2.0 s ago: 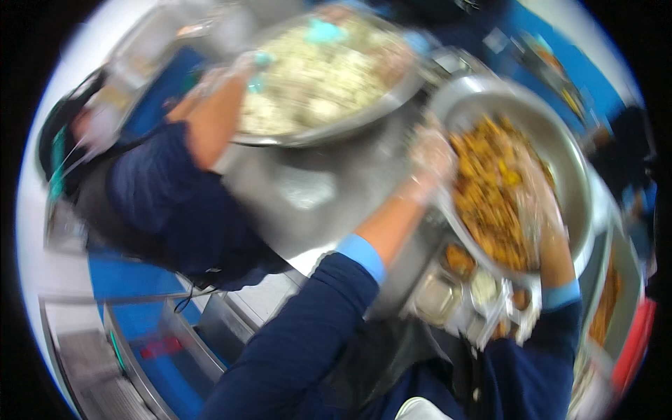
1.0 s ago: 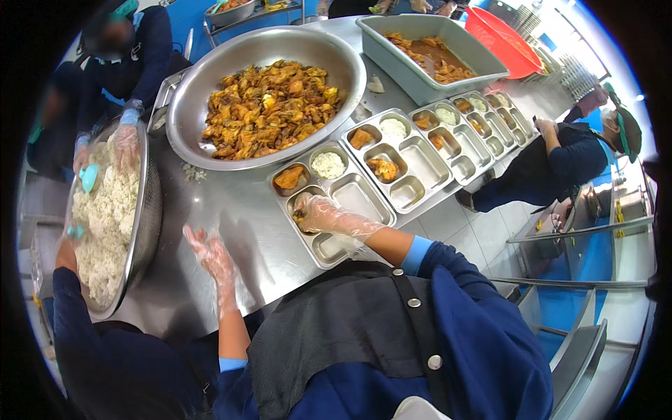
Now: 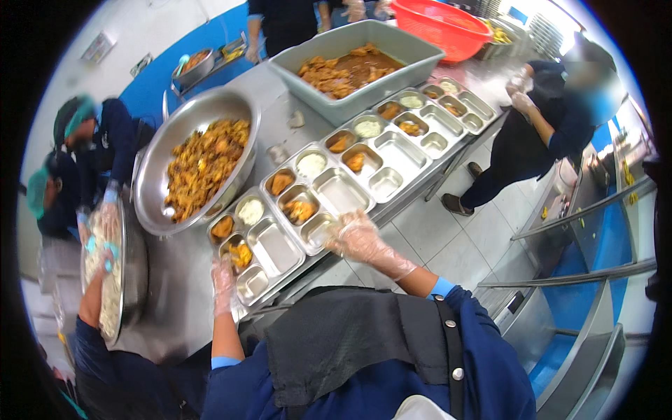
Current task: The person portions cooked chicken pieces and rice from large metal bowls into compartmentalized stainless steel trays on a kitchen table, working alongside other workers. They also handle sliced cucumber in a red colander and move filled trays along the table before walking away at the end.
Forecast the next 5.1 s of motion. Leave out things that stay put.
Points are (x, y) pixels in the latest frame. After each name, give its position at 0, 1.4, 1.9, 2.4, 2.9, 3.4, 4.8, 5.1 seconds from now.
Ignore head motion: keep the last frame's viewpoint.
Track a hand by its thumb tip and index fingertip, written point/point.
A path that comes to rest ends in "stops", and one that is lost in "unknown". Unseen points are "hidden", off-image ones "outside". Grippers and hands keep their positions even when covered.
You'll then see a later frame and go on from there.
steel compartment tray: (255, 244) (271, 229) (267, 238) (217, 299) (217, 299) hidden hidden hidden
steel compartment tray: (318, 196) (323, 191) (313, 212) (254, 287) (254, 287) hidden hidden hidden
steel compartment tray: (375, 157) (374, 157) (354, 185) (266, 302) (266, 302) hidden hidden hidden
left hand: (228, 258)/(226, 254) (251, 234)/(248, 229) (252, 252)/(251, 244) (193, 340)/(186, 330) (158, 375)/(145, 374) (147, 380)/(147, 381) (105, 345)/(106, 345) (100, 336)/(103, 336)
right hand: (328, 244)/(333, 228) (416, 160)/(431, 146) (338, 226)/(351, 210) (205, 317)/(205, 308) (128, 350)/(133, 350) (149, 374)/(151, 373) (110, 362)/(107, 357) (102, 356)/(98, 355)

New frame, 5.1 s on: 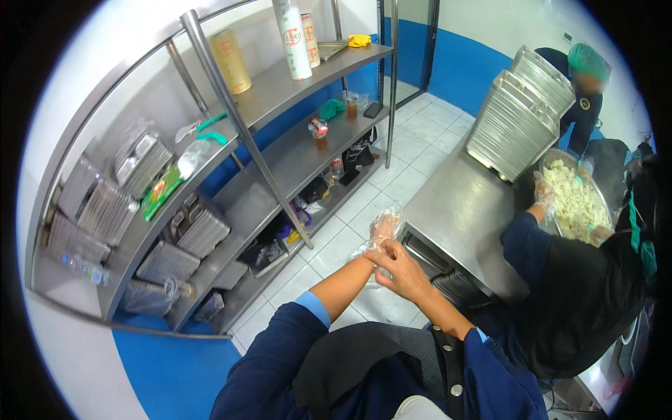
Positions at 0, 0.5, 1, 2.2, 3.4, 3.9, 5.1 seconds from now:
black-framed glass door: (407, 52) (407, 52) (407, 52) (407, 52) (388, 30) (389, 17) (398, 42)
left hand: (393, 214)/(395, 221) (421, 158)/(425, 154) (385, 68)/(398, 80) (340, 31)/(330, 30) (416, 14)/(414, 12) (444, 21)/(444, 18) (420, 21)/(415, 18)
right hand: (380, 273)/(372, 254) (439, 154)/(435, 151) (454, 106)/(452, 102) (458, 66)/(450, 72) (438, 35)/(438, 35) (437, 37)/(437, 37) (402, 47)/(399, 48)

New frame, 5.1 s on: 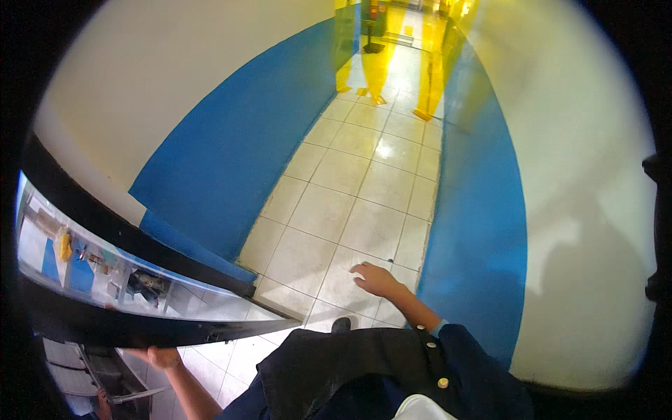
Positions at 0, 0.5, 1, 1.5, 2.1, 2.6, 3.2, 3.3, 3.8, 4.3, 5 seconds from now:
black-framed glass door: (131, 289) (187, 230) hidden hidden hidden hidden hidden hidden hidden hidden hidden
yellow plastic strip curtain: (397, 55) (397, 55) (397, 55) (397, 55) (401, 42) (367, 55) hidden hidden hidden hidden hidden
clear plastic strip curtain: hidden hidden hidden hidden (420, 27) (420, 27) (420, 27) (420, 27) (420, 27) (420, 27) (432, 10)
left hand: (136, 352)/(103, 322) (203, 246)/(204, 248) (294, 170)/(292, 179) (389, 75)/(387, 76) (402, 35)/(402, 35) (366, 44)/(362, 43) (388, 48)/(385, 50) (390, 43)/(387, 44) (401, 36)/(400, 37) (413, 25)/(410, 25) (434, 15)/(436, 13)
right hand: (356, 281)/(353, 272) (434, 243)/(432, 241) (418, 114)/(417, 112) (451, 134)/(453, 138) (430, 43)/(431, 40) (456, 61)/(457, 61) (435, 45)/(435, 46) (441, 52)/(442, 53) (439, 37)/(440, 37) (447, 32)/(448, 34) (444, 15)/(444, 14)

